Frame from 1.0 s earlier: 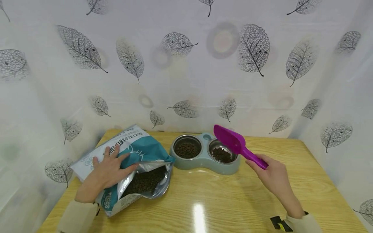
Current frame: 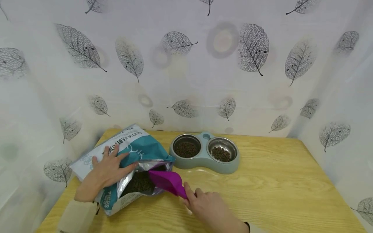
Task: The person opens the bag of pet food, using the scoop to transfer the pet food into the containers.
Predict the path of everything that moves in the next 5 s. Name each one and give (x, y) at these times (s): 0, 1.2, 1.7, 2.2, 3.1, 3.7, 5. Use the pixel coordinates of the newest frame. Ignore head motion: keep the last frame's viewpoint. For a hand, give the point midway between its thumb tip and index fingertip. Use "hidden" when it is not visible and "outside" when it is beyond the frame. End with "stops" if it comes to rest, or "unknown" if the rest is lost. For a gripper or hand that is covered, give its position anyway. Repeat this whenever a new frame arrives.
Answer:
purple plastic scoop: (172, 183) (170, 184) (175, 184) (199, 165) (242, 149) (238, 145) (235, 141)
right hand: (182, 192) (186, 191) (195, 189) (223, 178) (256, 158) (248, 156) (249, 156)

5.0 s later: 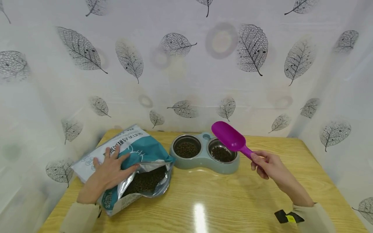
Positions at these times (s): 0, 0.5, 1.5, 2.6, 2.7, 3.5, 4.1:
purple plastic scoop: (235, 141) (218, 157) (170, 183) (174, 185) (175, 186) (184, 172) (225, 155)
right hand: (249, 156) (229, 172) (183, 193) (188, 191) (190, 191) (202, 181) (240, 168)

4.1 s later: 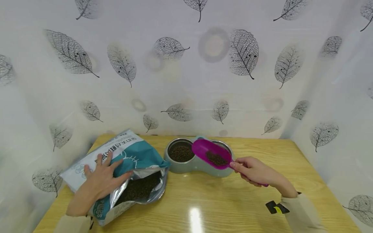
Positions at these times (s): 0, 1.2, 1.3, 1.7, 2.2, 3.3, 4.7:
purple plastic scoop: (220, 158) (232, 153) (233, 153) (231, 149) (229, 147) (215, 158) (162, 190)
right hand: (234, 170) (243, 166) (243, 165) (242, 164) (239, 162) (226, 172) (175, 197)

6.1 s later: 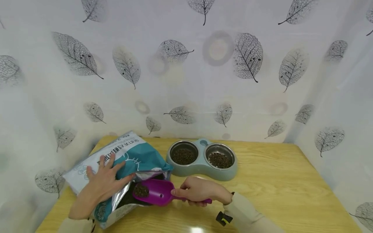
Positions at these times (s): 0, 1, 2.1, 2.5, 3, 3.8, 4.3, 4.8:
purple plastic scoop: (163, 194) (163, 190) (230, 151) (233, 149) (230, 148) (205, 174) (185, 192) (169, 189)
right hand: (179, 200) (183, 198) (245, 164) (245, 163) (242, 163) (224, 185) (203, 201) (183, 205)

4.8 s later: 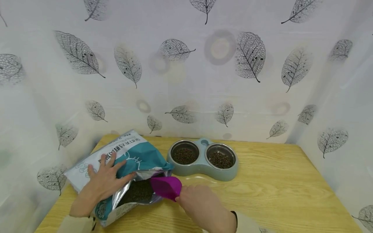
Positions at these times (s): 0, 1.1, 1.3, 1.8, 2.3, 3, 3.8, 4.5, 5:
purple plastic scoop: (169, 188) (166, 195) (168, 196) (173, 191) (180, 186) (231, 157) (233, 150) (204, 177) (184, 194)
right hand: (183, 204) (181, 199) (184, 200) (191, 197) (199, 194) (243, 171) (246, 166) (222, 189) (204, 203)

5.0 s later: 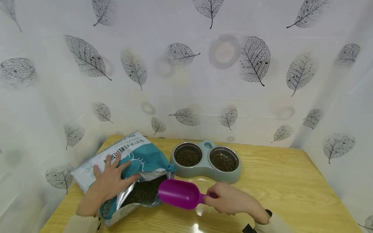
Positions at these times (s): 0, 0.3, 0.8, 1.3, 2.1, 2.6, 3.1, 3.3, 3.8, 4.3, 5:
purple plastic scoop: (187, 195) (182, 195) (165, 192) (165, 193) (171, 194) (173, 197) (173, 197) (174, 194) (182, 184) (184, 180) (224, 161)
right hand: (206, 205) (201, 201) (180, 190) (181, 194) (189, 200) (192, 205) (192, 205) (193, 203) (201, 196) (204, 194) (238, 175)

